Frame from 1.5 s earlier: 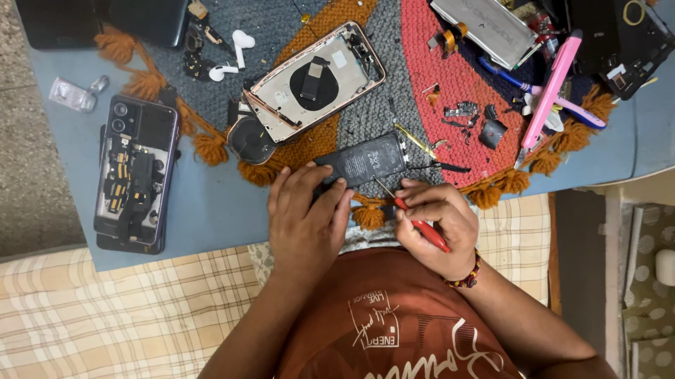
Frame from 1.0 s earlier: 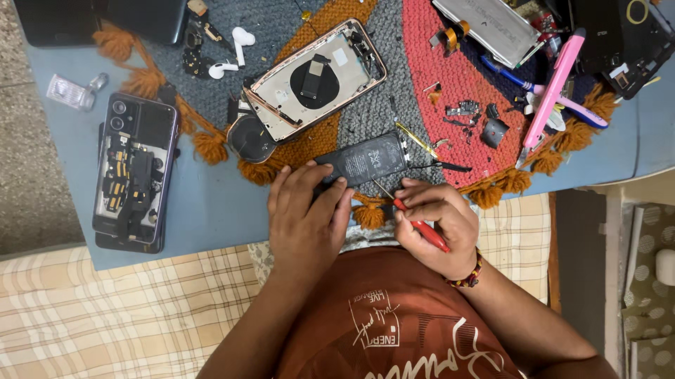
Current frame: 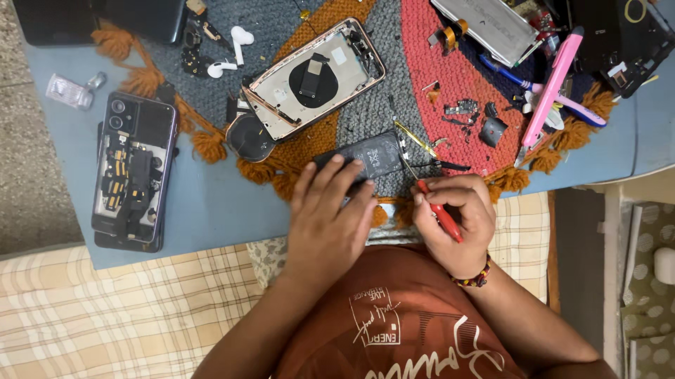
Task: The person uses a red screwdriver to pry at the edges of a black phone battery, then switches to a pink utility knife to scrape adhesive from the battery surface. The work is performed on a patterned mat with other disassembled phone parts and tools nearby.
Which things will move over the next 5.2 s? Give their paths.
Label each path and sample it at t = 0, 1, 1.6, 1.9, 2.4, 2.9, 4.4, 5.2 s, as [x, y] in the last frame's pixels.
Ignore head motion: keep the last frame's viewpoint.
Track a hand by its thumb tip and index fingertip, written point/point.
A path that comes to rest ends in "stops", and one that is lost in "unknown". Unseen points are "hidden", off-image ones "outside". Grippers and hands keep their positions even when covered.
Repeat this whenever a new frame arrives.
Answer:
red screwdriver: [432, 201] [431, 179] [446, 174] [450, 177] [451, 166] [434, 158] [411, 161] [418, 149]
left hand: [373, 205]/[368, 186] [373, 205]/[372, 178] [366, 201]/[372, 177] [368, 186]/[366, 162] [372, 185]/[369, 163] [370, 178]/[369, 154] [374, 183]/[366, 159] [373, 174]/[369, 154]
right hand: [417, 196]/[431, 195] [416, 178]/[432, 173] [431, 170]/[447, 167] [437, 178]/[452, 171] [419, 189]/[429, 175] [413, 170]/[412, 167] [400, 180]/[396, 177] [388, 171]/[403, 165]

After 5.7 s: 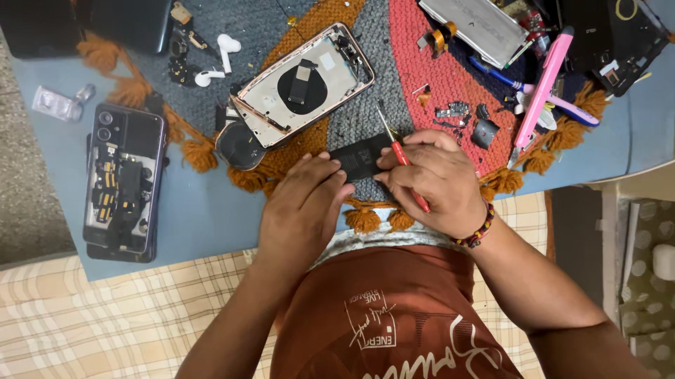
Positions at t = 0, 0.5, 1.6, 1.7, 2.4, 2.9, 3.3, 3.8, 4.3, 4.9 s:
red screwdriver: [403, 159] [405, 153] [403, 155] [403, 155] [400, 164] [429, 173] [438, 179] [438, 179] [443, 183] [455, 186]
left hand: [351, 188]/[341, 176] [349, 180]/[340, 168] [331, 182]/[326, 173] [331, 178]/[325, 171] [340, 189]/[331, 176] [339, 187]/[332, 176] [339, 187]/[331, 176] [339, 187]/[332, 179] stops
right hand: [381, 177]/[393, 177] [380, 171]/[393, 173] [380, 172]/[391, 174] [381, 172]/[391, 173] [382, 177]/[387, 178] [408, 190]/[413, 189] [415, 191]/[418, 189] [415, 188]/[419, 188] [420, 191]/[423, 192] [430, 197]/[434, 198]

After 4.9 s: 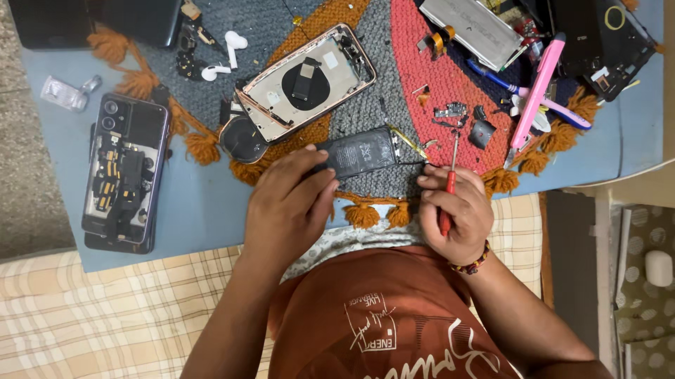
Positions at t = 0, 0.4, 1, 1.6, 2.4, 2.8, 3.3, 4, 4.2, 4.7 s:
red screwdriver: [450, 183] [464, 184] [462, 182] [460, 180] [461, 179] [461, 178] [460, 178] [458, 188] [450, 190] [443, 202]
left hand: [334, 183]/[330, 173] [239, 204]/[234, 198] [91, 232]/[64, 232] [77, 240]/[69, 227] [82, 241]/[76, 228] [78, 246]/[76, 230] [77, 239]/[65, 228] [338, 217]/[330, 193] [365, 220]/[337, 171] [373, 229]/[344, 179]
right hand: [426, 195]/[430, 194] [439, 195]/[444, 195] [437, 193]/[440, 194] [437, 191]/[440, 192] [438, 190]/[441, 190] [437, 190]/[440, 190] [437, 188]/[441, 190] [437, 195]/[441, 192] [428, 211]/[433, 187] [436, 226]/[428, 198]

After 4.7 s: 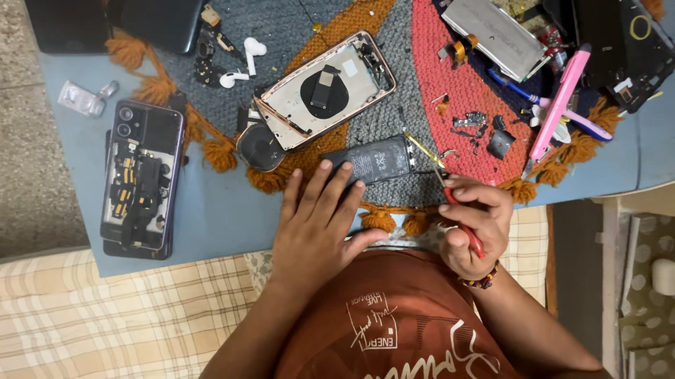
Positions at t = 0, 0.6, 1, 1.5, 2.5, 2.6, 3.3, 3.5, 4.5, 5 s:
red screwdriver: [459, 214] [424, 214] [419, 212] [429, 210] [431, 209] [431, 209] [430, 214] [440, 215] [502, 126] [431, 171]
small silver and black circuit board: [469, 120] [469, 120] [469, 120] [469, 120] [469, 120] [469, 120] [469, 120] [469, 120] [468, 125] [429, 144]
left hand: [386, 237]/[357, 186] [382, 230]/[353, 183] [372, 219]/[353, 181] [403, 234]/[381, 172] [365, 227]/[383, 170] [363, 226]/[383, 170] [366, 227]/[383, 170] [366, 228]/[383, 169] [365, 226]/[382, 169] [375, 239]/[369, 175]
right hand: [452, 238]/[443, 208] [405, 211]/[416, 211] [402, 210]/[414, 208] [413, 202]/[426, 206] [413, 203]/[424, 206] [413, 202]/[425, 206] [415, 209]/[427, 209] [423, 215]/[436, 209] [482, 130]/[492, 138] [420, 181]/[421, 180]

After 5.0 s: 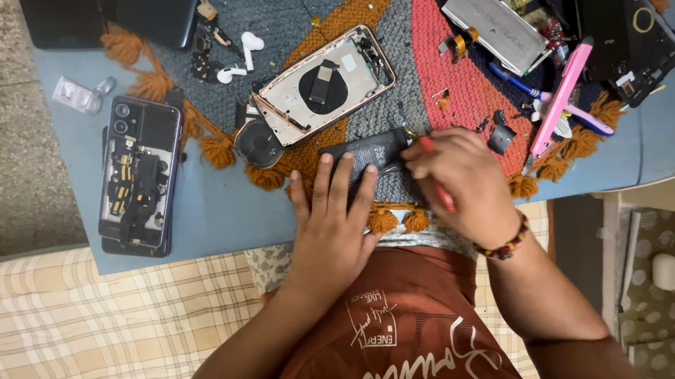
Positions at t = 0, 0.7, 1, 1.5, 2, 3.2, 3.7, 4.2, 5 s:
red screwdriver: [433, 165] [454, 150] [395, 101] stops
blue and pink toothbrush: [551, 99] [551, 99] [551, 99] [551, 99] [558, 103] [615, 90] outside [457, 180] [433, 195]
small silver and black circuit board: [438, 137] [380, 170] stops
pink utility knife: [561, 99] [561, 99] [561, 99] [573, 111] [562, 123] stops
left hand: [376, 234]/[370, 170] [385, 338]/[376, 320] outside outside [352, 241]/[351, 224] [372, 226]/[370, 187] [375, 227]/[366, 183] [386, 229]/[369, 180] [382, 226]/[366, 180]
right hand: [422, 176]/[423, 175] [438, 164]/[431, 148] [430, 182]/[455, 133] [550, 151]/[566, 145] [585, 139]/[588, 128] [674, 130]/[666, 126] outside [489, 210]/[494, 192] [463, 222]/[464, 206]

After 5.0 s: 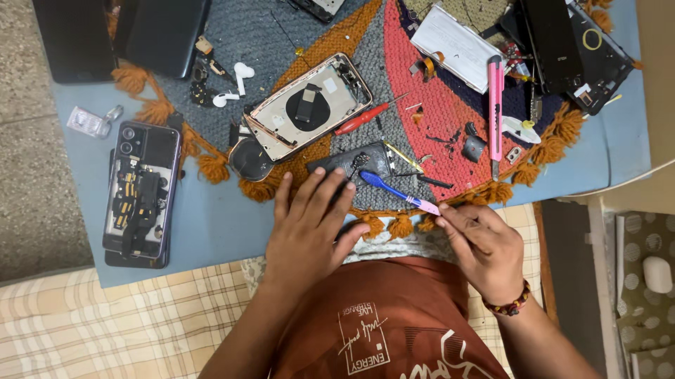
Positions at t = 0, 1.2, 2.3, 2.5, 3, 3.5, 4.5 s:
blue and pink toothbrush: [416, 201] [411, 201] [415, 193] [410, 199] [401, 206] [401, 210] [406, 199]
right hand: [444, 223]/[443, 207] [440, 224]/[440, 215] [441, 219]/[443, 209] [436, 222]/[436, 213] [430, 229]/[428, 216] [429, 234]/[428, 223] [435, 226]/[430, 205]

